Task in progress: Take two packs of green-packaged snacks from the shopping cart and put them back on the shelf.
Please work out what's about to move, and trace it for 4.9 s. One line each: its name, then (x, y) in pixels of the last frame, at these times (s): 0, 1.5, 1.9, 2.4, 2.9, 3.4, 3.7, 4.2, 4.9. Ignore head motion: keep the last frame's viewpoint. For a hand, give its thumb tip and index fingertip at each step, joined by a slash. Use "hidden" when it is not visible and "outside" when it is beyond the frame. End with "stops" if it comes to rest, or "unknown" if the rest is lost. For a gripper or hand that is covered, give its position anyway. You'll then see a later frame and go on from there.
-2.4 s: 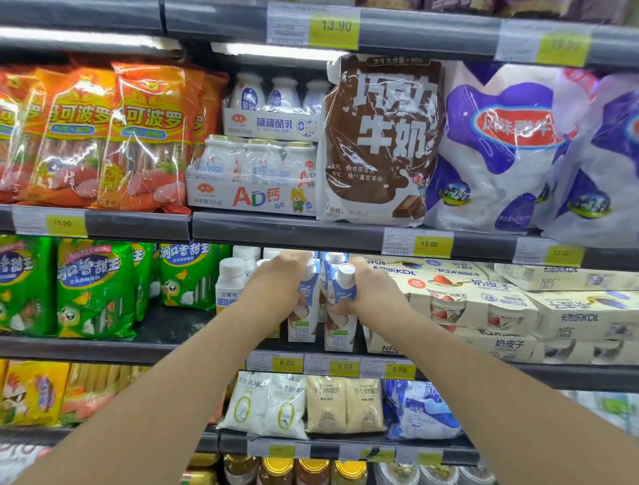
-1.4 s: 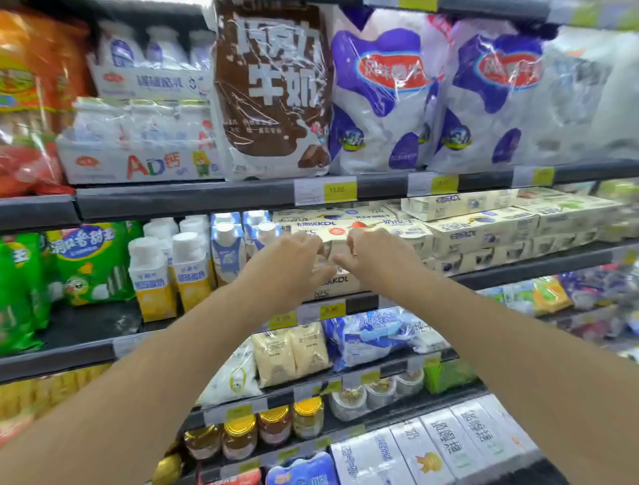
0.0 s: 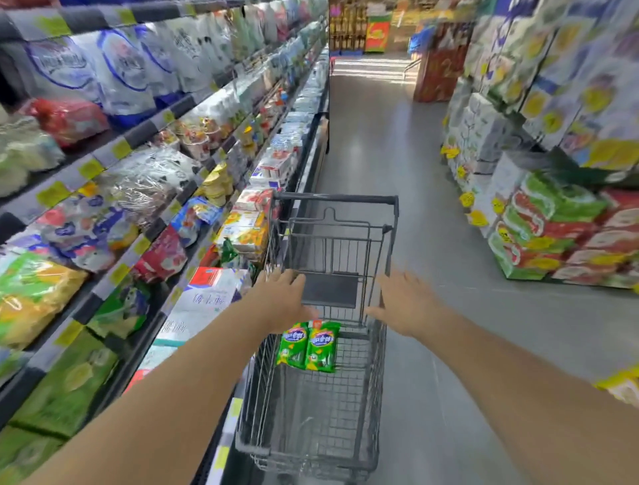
green snack pack: (293, 346) (300, 345) (306, 351) (306, 314) (233, 252) outside hidden hidden hidden
green snack pack: (323, 347) (328, 346) (330, 347) (341, 302) (302, 225) outside hidden hidden hidden
left hand: (317, 309)/(301, 270) (309, 341)/(291, 346) (315, 348)/(298, 347) (316, 306)/(304, 308) (250, 252)/(237, 248) outside unknown
right hand: (367, 306)/(383, 283) (323, 339)/(338, 347) (325, 352)/(336, 351) (333, 311)/(347, 305) (303, 242)/(309, 222) outside unknown

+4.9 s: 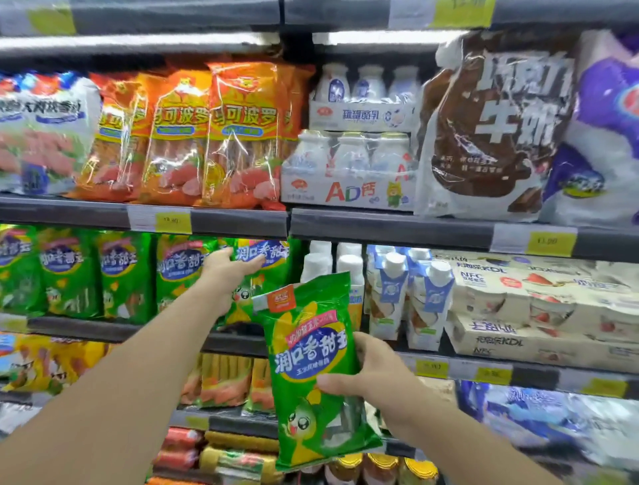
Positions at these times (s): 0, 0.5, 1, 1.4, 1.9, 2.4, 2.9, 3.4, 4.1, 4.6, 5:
green snack pack: (315, 370) (283, 372) (240, 302) (243, 281) stops
yellow and white yogurt bottle: (316, 270) (316, 270) (316, 270) (316, 270) (316, 270) (316, 270) (314, 291) (309, 288) (308, 290) (320, 294) (320, 294)
left hand: (266, 251)/(233, 243) (262, 293)/(235, 246) (204, 280)/(202, 291) (233, 326)/(217, 300) (235, 323)/(220, 299) (260, 327)/(242, 318) (324, 316)/(298, 282) (324, 310)/(302, 293) (321, 315)/(305, 292) (331, 311)/(319, 291) (406, 288)/(383, 246)
right hand: (315, 388)/(325, 350) (282, 389)/(301, 354) (233, 314)/(257, 294) (236, 285)/(257, 268) (257, 300)/(268, 301) (339, 345)/(352, 326) (329, 315)/(351, 317) (332, 305)/(352, 315) (333, 315)/(358, 319) (406, 334)/(432, 338) (408, 330)/(429, 336)

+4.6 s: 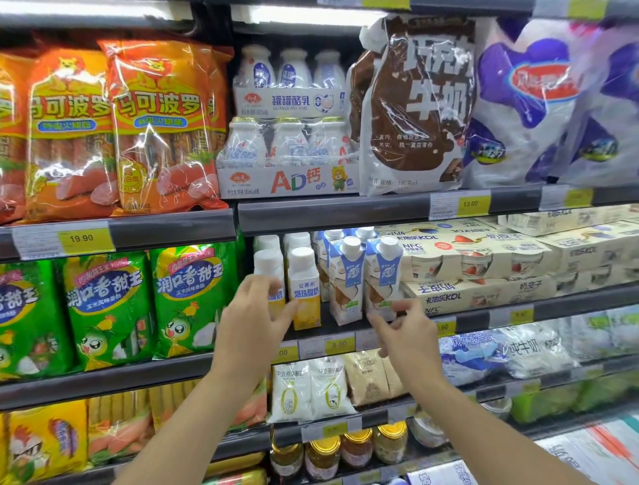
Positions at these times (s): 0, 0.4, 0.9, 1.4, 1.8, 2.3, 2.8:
yellow and white yogurt bottle: (270, 286) (270, 286) (270, 286) (270, 286) (270, 286) (270, 286) (289, 293)
left hand: (296, 304)/(280, 287) (363, 267)/(334, 231) (343, 266)/(341, 238) (347, 261)/(339, 236) (317, 283)/(301, 234) (304, 280)/(314, 243) (295, 295)/(270, 238)
right hand: (369, 311)/(391, 309) (368, 306)/(387, 308) (369, 303)/(390, 305) (370, 302)/(389, 304) (381, 318)/(395, 313) stops

